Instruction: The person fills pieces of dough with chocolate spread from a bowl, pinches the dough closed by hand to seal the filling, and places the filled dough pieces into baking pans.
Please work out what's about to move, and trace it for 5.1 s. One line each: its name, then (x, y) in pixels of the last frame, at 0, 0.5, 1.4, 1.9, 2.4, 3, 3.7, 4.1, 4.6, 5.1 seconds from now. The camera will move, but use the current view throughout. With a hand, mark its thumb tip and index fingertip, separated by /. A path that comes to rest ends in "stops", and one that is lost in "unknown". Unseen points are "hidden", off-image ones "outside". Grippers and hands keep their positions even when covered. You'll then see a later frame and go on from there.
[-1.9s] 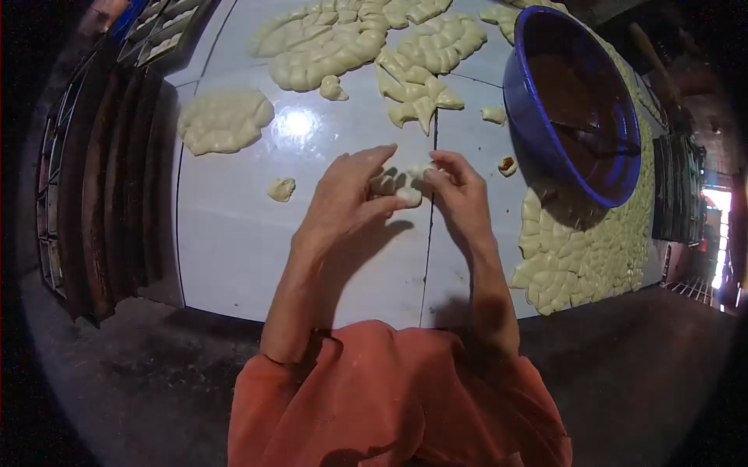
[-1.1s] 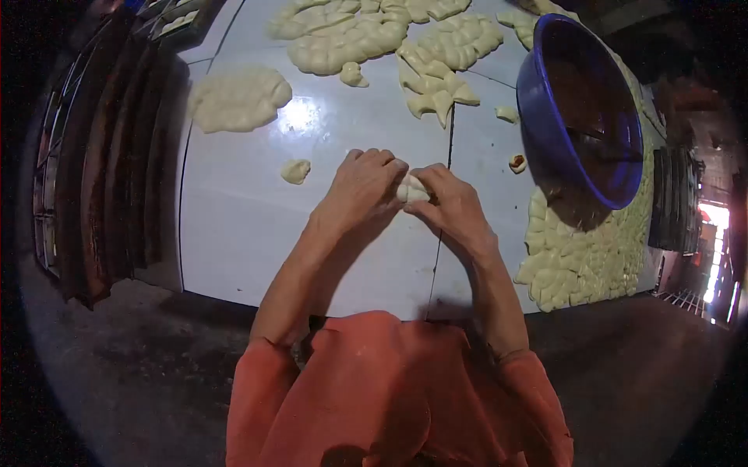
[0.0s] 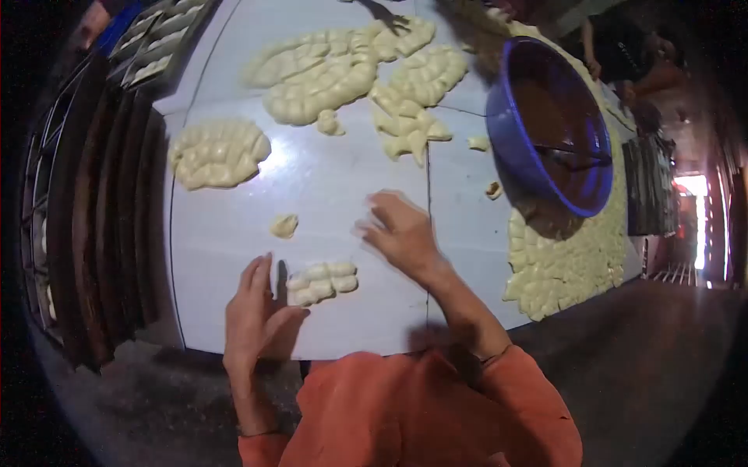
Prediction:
small dough piece: (478, 142) (468, 159) (436, 236) (561, 156) (560, 158) (444, 214) (422, 227) (435, 231) (425, 236) (404, 257)
left hand: (296, 306)/(267, 251) (339, 266)/(322, 228) (462, 244)/(432, 187) (456, 228)/(448, 204) (477, 237)/(470, 221) (421, 207)/(426, 207) (421, 209)/(418, 203) (427, 221)/(433, 213) (425, 224)/(425, 216) (392, 240)/(406, 239)
right hand: (362, 223)/(371, 196) (468, 150)/(469, 139) (450, 223)/(444, 205) (570, 139)/(566, 137) (560, 143)/(554, 141) (441, 234)/(456, 193) (423, 241)/(424, 222) (440, 226)/(449, 217) (429, 232)/(436, 223) (402, 239)/(411, 240)

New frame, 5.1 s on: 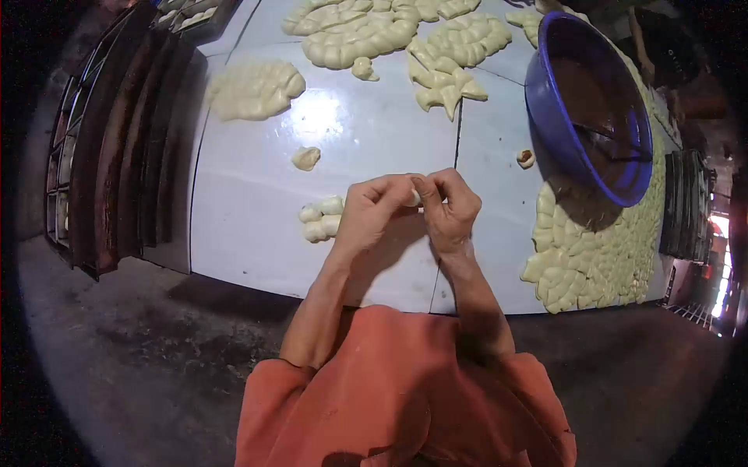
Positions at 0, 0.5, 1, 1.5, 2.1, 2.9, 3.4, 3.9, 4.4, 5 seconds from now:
small dough piece: (416, 195) (388, 207) (384, 215) stops
small dough piece: hidden hidden hidden (481, 104) (492, 215) (591, 154) (564, 121) (560, 136) (460, 153) (453, 148)
left hand: (404, 173)/(421, 178) (364, 188)/(371, 181) (382, 218)/(375, 204) (387, 200)/(380, 170) (484, 210)/(479, 207) (522, 217)/(511, 164) (485, 196)/(482, 184) (529, 164)/(531, 158) (454, 155)/(457, 147) (450, 146)/(447, 141)
right hand: (416, 174)/(426, 180) (402, 212)/(400, 196) (413, 186)/(413, 171) (484, 105)/(485, 94) (485, 218)/(485, 196) (610, 145)/(610, 140) (559, 120)/(557, 122) (576, 109)/(570, 107) (453, 173)/(468, 143) (456, 160)/(459, 149)

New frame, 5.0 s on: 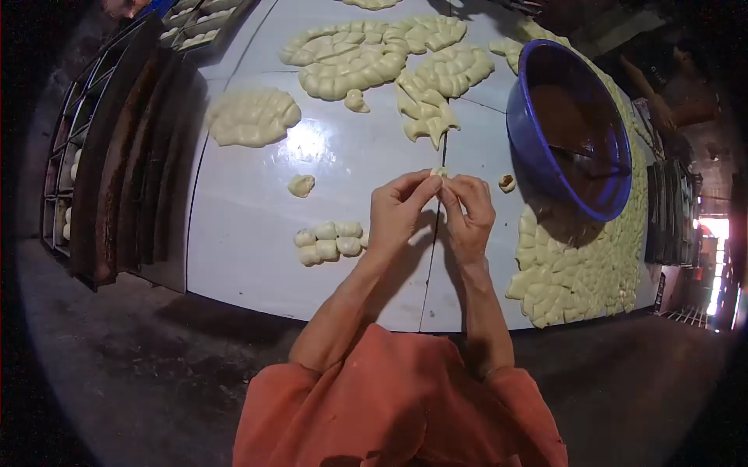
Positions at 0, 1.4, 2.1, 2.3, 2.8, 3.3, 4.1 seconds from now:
cluster of filled dough balls: (328, 243) (328, 243) (345, 237) (351, 237) (328, 241) (311, 252) (99, 111)
small dough piece: (366, 241) (366, 241) (373, 239) (362, 239) (347, 244) (326, 252) hidden
small dough piece: (438, 176) (389, 213) (369, 229) (355, 230) (331, 231) hidden hidden
left hand: (435, 175)/(433, 170) (381, 200)/(385, 195) (347, 244)/(344, 223) (352, 251)/(349, 215) (317, 261)/(312, 214) (281, 267)/(281, 247) (91, 119)/(98, 101)
right hand: (441, 188)/(443, 178) (397, 221)/(400, 195) (372, 242)/(372, 223) (359, 245)/(359, 222) (337, 263)/(329, 214) (307, 262)/(306, 240) (95, 113)/(99, 101)

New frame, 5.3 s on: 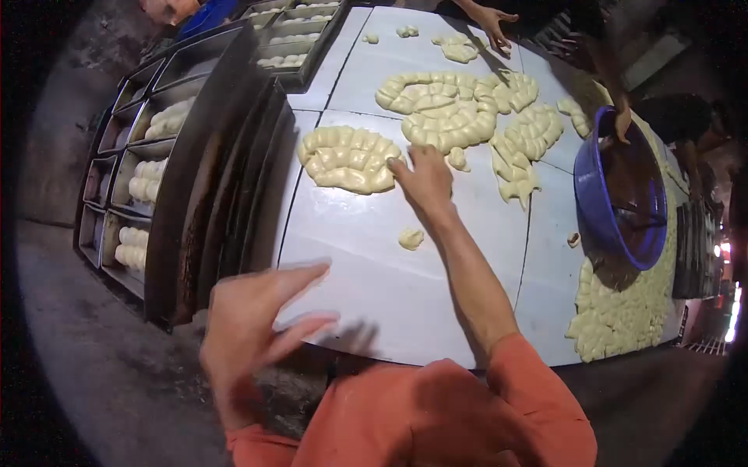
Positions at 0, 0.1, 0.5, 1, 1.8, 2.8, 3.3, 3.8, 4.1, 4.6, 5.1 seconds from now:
strip of dough: (388, 167) (388, 167) (408, 165) (399, 163) (485, 263) (468, 281) (480, 283) (479, 286) (474, 283) (465, 280) (465, 280)
small dough piece: hidden hidden hidden hidden hidden hidden hidden (505, 287) (546, 275) (550, 278) (631, 230)
left hand: (333, 320)/(321, 265) (357, 253)/(347, 212) (387, 174)/(383, 145) (383, 174)/(371, 142) (396, 199)/(386, 169) (450, 274)/(445, 262) (484, 293)/(494, 250) (482, 289)/(483, 285) (499, 300)/(501, 264) (552, 274)/(548, 244) (581, 280)/(578, 244)
right hand: (395, 160)/(412, 148) (387, 157)/(401, 146) (418, 153)/(419, 155) (403, 150)/(406, 148) (492, 277)/(501, 262) (483, 288)/(489, 269) (488, 289)/(493, 275) (496, 291)/(499, 286) (556, 280)/(550, 260) (547, 279)/(557, 272) (647, 223)/(644, 217)

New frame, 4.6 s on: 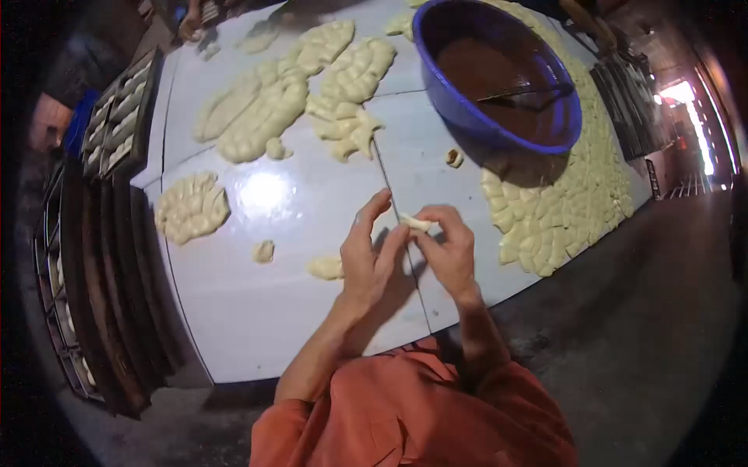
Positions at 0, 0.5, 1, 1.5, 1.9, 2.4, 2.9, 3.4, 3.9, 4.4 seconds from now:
small dough piece: (417, 223) (502, 119) (474, 109) (434, 162) (354, 201) (330, 230) (331, 237) (317, 243) (329, 222) (329, 222)
left hand: (402, 223)/(383, 191) (463, 207)/(441, 166) (422, 211)/(415, 200) (409, 161)/(430, 158) (337, 208)/(337, 197) (303, 214)/(315, 210) (306, 241)/(315, 223) (294, 239)/(297, 228) (326, 279)/(312, 255) (333, 281)/(311, 235)
right hand: (414, 226)/(421, 213) (521, 95)/(516, 91) (473, 105)/(472, 105) (438, 128)/(431, 125) (347, 223)/(345, 197) (320, 256)/(311, 222) (308, 233)/(319, 223) (307, 259)/(300, 236) (335, 269)/(333, 253) (333, 266)/(335, 257)

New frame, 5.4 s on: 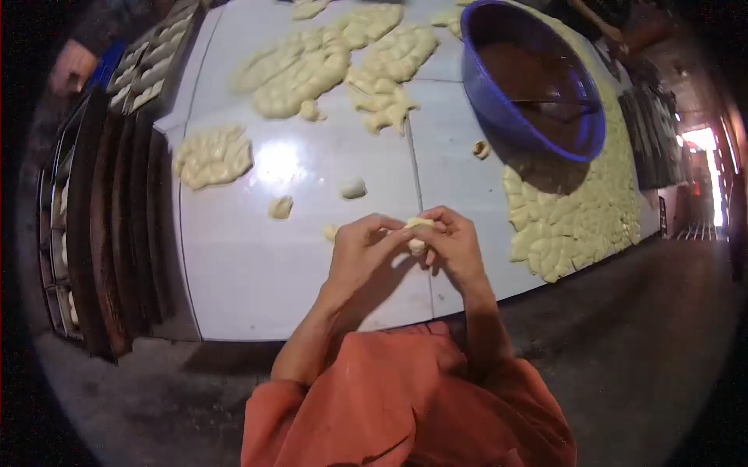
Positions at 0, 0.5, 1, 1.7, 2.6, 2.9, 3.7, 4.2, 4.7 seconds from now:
strip of dough: (331, 232) (331, 232) (331, 232) (331, 232) (331, 232) (331, 232) (331, 232) (335, 230) (297, 261)
small dough piece: (353, 188) (353, 188) (353, 188) (353, 188) (353, 188) (353, 188) (353, 188) (345, 179) (344, 225)
small dough piece: (418, 233) (504, 195) (509, 112) (514, 115) (366, 185) (371, 188) (353, 202) (346, 189) (348, 242)
left hand: (408, 232)/(402, 223) (530, 199)/(501, 146) (473, 180)/(464, 169) (478, 141)/(482, 140) (356, 161)/(363, 158) (360, 186)/(364, 171) (321, 195)/(334, 187) (344, 233)/(333, 220) (309, 281)/(286, 245)
right hand: (415, 228)/(414, 221) (530, 177)/(525, 168) (509, 110)/(509, 109) (521, 84)/(514, 87) (376, 194)/(370, 166) (367, 191)/(367, 181) (363, 209)/(359, 189) (342, 190)/(344, 169) (316, 164)/(328, 140)

